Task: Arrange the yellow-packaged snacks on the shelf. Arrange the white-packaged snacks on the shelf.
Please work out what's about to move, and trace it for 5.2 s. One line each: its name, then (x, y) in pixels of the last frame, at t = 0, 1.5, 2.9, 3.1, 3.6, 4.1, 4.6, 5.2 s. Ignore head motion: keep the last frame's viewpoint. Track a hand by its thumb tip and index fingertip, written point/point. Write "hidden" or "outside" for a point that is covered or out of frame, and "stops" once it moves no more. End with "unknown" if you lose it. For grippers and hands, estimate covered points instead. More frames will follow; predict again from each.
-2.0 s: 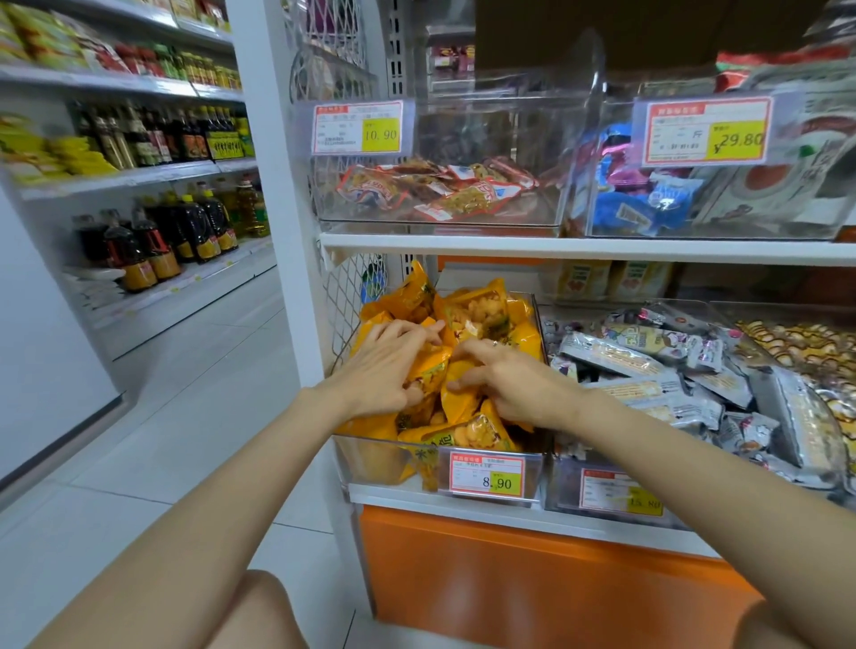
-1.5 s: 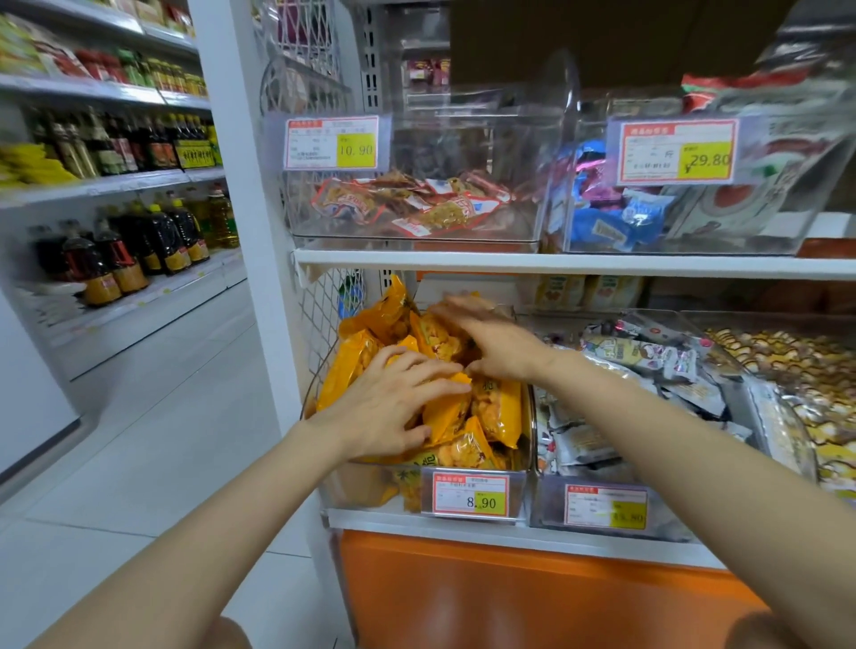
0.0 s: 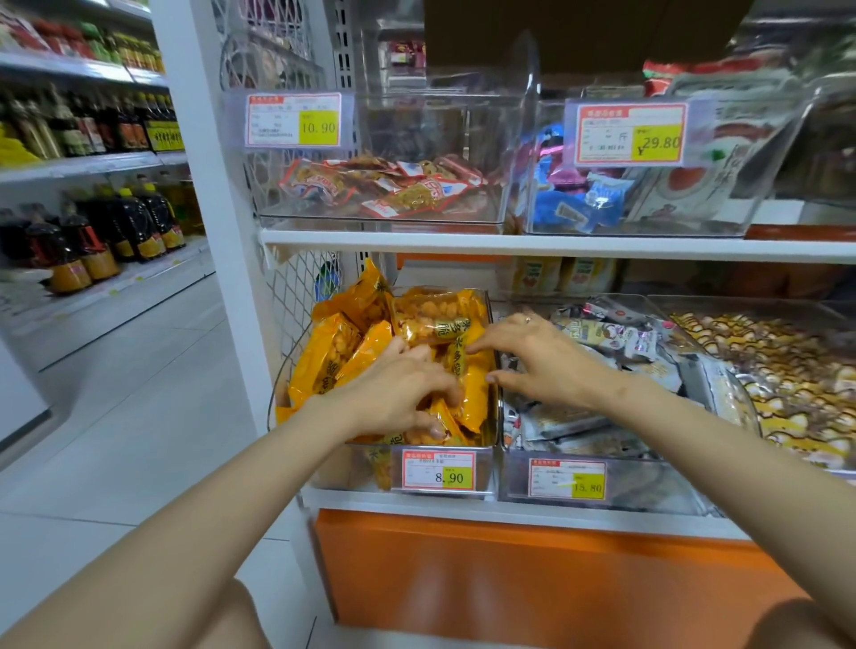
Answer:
long yellow snack pack: (469, 380) (462, 391) (492, 393) stops
yellow snack pack: (433, 419) (414, 399) (416, 417) (416, 417) hidden hidden hidden hidden
white wrapped snack bar: (558, 348) (558, 348) (544, 342) (506, 310) (526, 319) (524, 320) hidden hidden
white snack bar with cartoon print: (597, 333) (597, 333) (592, 331) (592, 333) (591, 347) (587, 335) (660, 305) (638, 301)
left hand: (452, 430)/(464, 400) (421, 396)/(404, 392) (531, 341)/(513, 313) (500, 306)/(481, 284) (523, 320)/(522, 316) (520, 324)/(515, 312) (560, 334)/(552, 315) (538, 325)/(542, 314)
right hand: (481, 374)/(461, 341) (458, 403)/(439, 379) (603, 352)/(609, 331) (607, 355)/(606, 330) (620, 358)/(612, 333) (595, 347)/(616, 323) (662, 316)/(683, 307) (633, 302)/(638, 291)

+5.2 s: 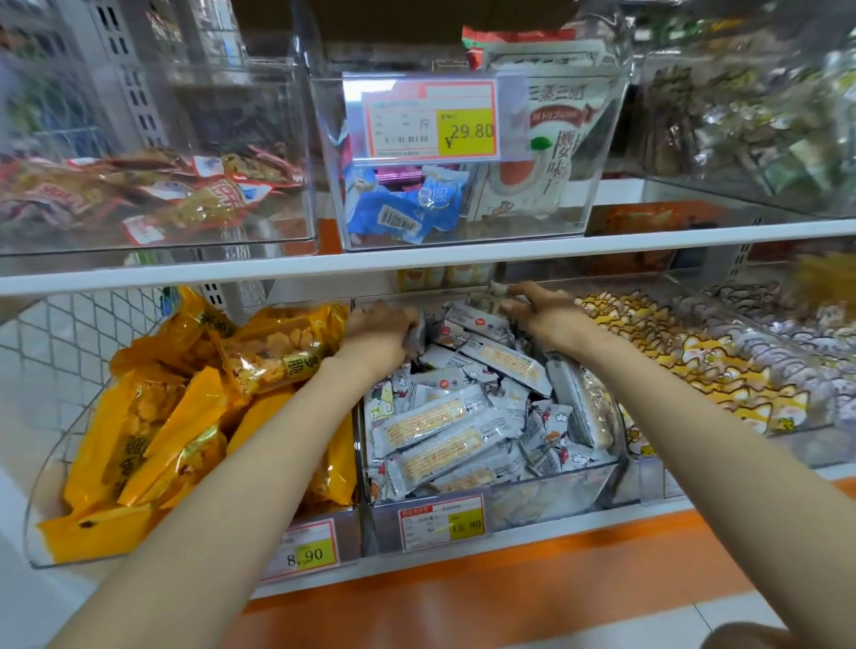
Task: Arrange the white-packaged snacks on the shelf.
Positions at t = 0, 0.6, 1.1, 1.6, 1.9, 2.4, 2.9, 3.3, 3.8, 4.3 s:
white wrapped snack bar: (506, 364) (501, 359) (521, 325) (452, 311) (387, 316) (390, 326) hidden hidden hidden hidden
white wrapped snack bar: (582, 403) hidden hidden hidden hidden (580, 397) (533, 324) (424, 300) (429, 329) hidden
white snack bar with red logo: hidden hidden hidden hidden hidden hidden hidden (463, 366) (472, 369) (510, 289)
left hand: (410, 336)/(414, 321) (426, 347)/(448, 321) (440, 353)/(456, 328) (422, 331)/(413, 302) (386, 320)/(359, 287) (398, 329)/(376, 295) (455, 345)/(446, 310) (429, 307)/(398, 283) (431, 345)/(437, 314) (437, 329)/(432, 302)
right hand: (503, 299)/(508, 285) (508, 387)/(532, 351) (544, 304)/(556, 307) (494, 327)/(505, 278) (502, 337)/(501, 312) (559, 399)/(541, 358) (541, 308)/(556, 284) (510, 354)/(491, 313) (470, 378)/(452, 349) (525, 310)/(525, 280)

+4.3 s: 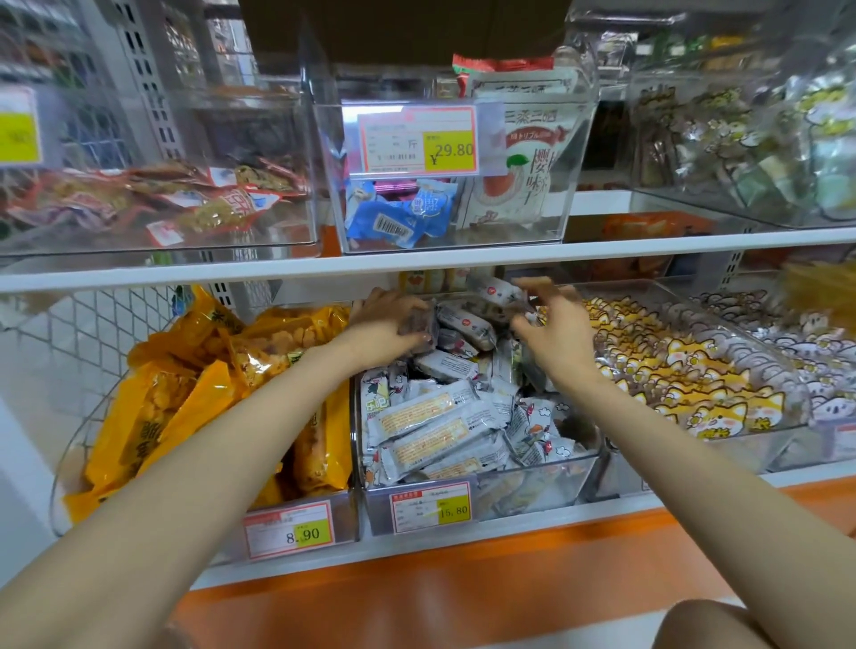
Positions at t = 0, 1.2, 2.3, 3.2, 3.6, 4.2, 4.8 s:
white snack bar with red logo: (499, 292) (475, 311) (475, 311) (475, 311) hidden hidden hidden
white wrapped snack bar: (420, 411) (425, 309) (418, 321) (418, 321) hidden hidden hidden
white wrapped snack bar: (441, 440) (441, 440) (469, 429) (501, 355) (469, 303) hidden hidden
white snack bar with cartoon print: (376, 392) (376, 392) (375, 382) (321, 287) (383, 313) hidden hidden
left hand: (431, 330)/(428, 304) (434, 309)/(396, 282) (391, 399)/(395, 358) (324, 278)/(302, 263) (394, 329)/(388, 298) (435, 451)/(445, 401) (436, 430)/(443, 400)
right hand: (514, 312)/(515, 284) (535, 360)/(528, 334) (479, 410)/(480, 381) (513, 334)/(519, 323) (485, 316)/(465, 288) (462, 351)/(450, 332) (466, 466)/(474, 414)

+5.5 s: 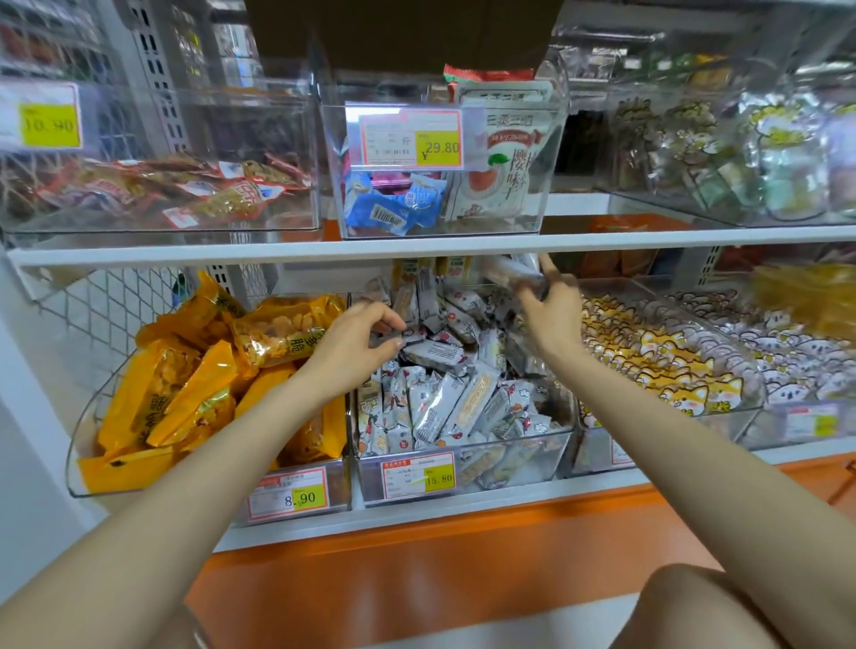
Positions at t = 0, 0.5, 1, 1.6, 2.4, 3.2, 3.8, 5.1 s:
white wrapped snack bar: (515, 274) (487, 285) stops
white wrapped snack bar: hidden hidden hidden (369, 406) (390, 376) hidden hidden (433, 388)
left hand: (401, 334)/(403, 322) (394, 344)/(399, 339) (391, 362)/(389, 347) (356, 331)/(353, 323) (349, 323)/(350, 318) (345, 331)/(345, 323) (356, 326)/(360, 320) (418, 415)/(412, 359)
right hand: (512, 275)/(534, 252) (480, 296)/(498, 273) (507, 289)/(515, 277) (376, 388)/(368, 348) (375, 371)/(395, 347) (355, 419)/(356, 374) (365, 419)/(361, 391) (433, 408)/(450, 356)

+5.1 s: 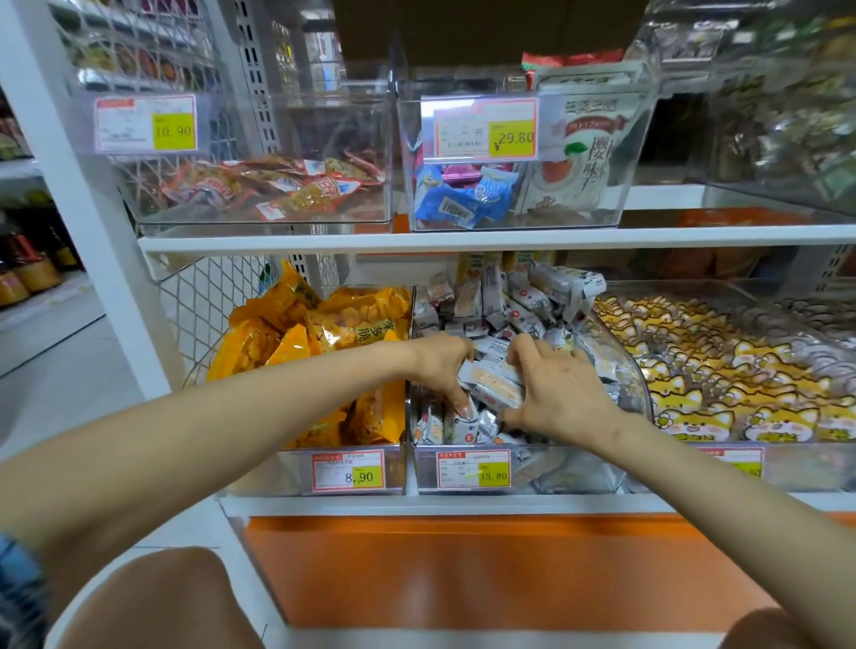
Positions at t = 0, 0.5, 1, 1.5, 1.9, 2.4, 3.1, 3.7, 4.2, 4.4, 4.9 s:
white wrapped snack bar: (492, 384) (564, 364) (553, 354) (563, 359) stops
white snack bar with red logo: hidden hidden (457, 420) (431, 417) (424, 398) (352, 344) (362, 332) (428, 371) (434, 401) (436, 412) (434, 419)
left hand: (475, 410)/(473, 354) (459, 389)/(452, 339) (423, 357)/(421, 341) (434, 438)/(447, 396) (429, 383)/(433, 360) (337, 312)/(335, 301) (342, 306)/(338, 292) (443, 344)/(440, 319) (445, 385)/(425, 385) (443, 398)/(427, 399) (444, 420)/(434, 401)
right hand: (491, 404)/(511, 353) (565, 387)/(585, 346) (523, 364)/(523, 340) (461, 427)/(445, 409) (441, 405)/(456, 408) (436, 434)/(429, 391) (430, 438)/(432, 411) (435, 438)/(446, 414) (441, 437)/(444, 428) (464, 415)/(446, 417) (473, 421)/(441, 400)

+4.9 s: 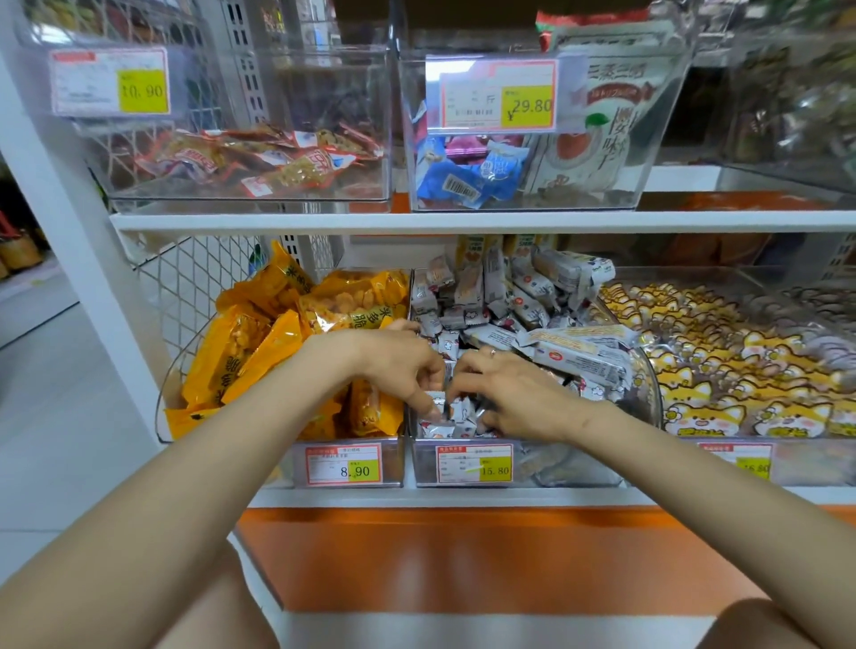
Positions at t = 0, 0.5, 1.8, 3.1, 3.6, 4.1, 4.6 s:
white wrapped snack bar: (464, 412) (471, 396) (456, 384) (466, 372) (455, 345) (430, 350) (429, 370)
left hand: (444, 411)/(434, 391) (442, 423)/(442, 380) (439, 424)/(440, 365) (440, 427)/(438, 377) (440, 426)/(443, 370) (437, 353)/(435, 327) (426, 358)/(433, 360)
right hand: (474, 413)/(440, 390) (472, 384)/(461, 366) (482, 352)/(447, 347) (474, 353)/(460, 335) (469, 361)/(451, 328) (442, 368)/(440, 360) (448, 354)/(435, 336)

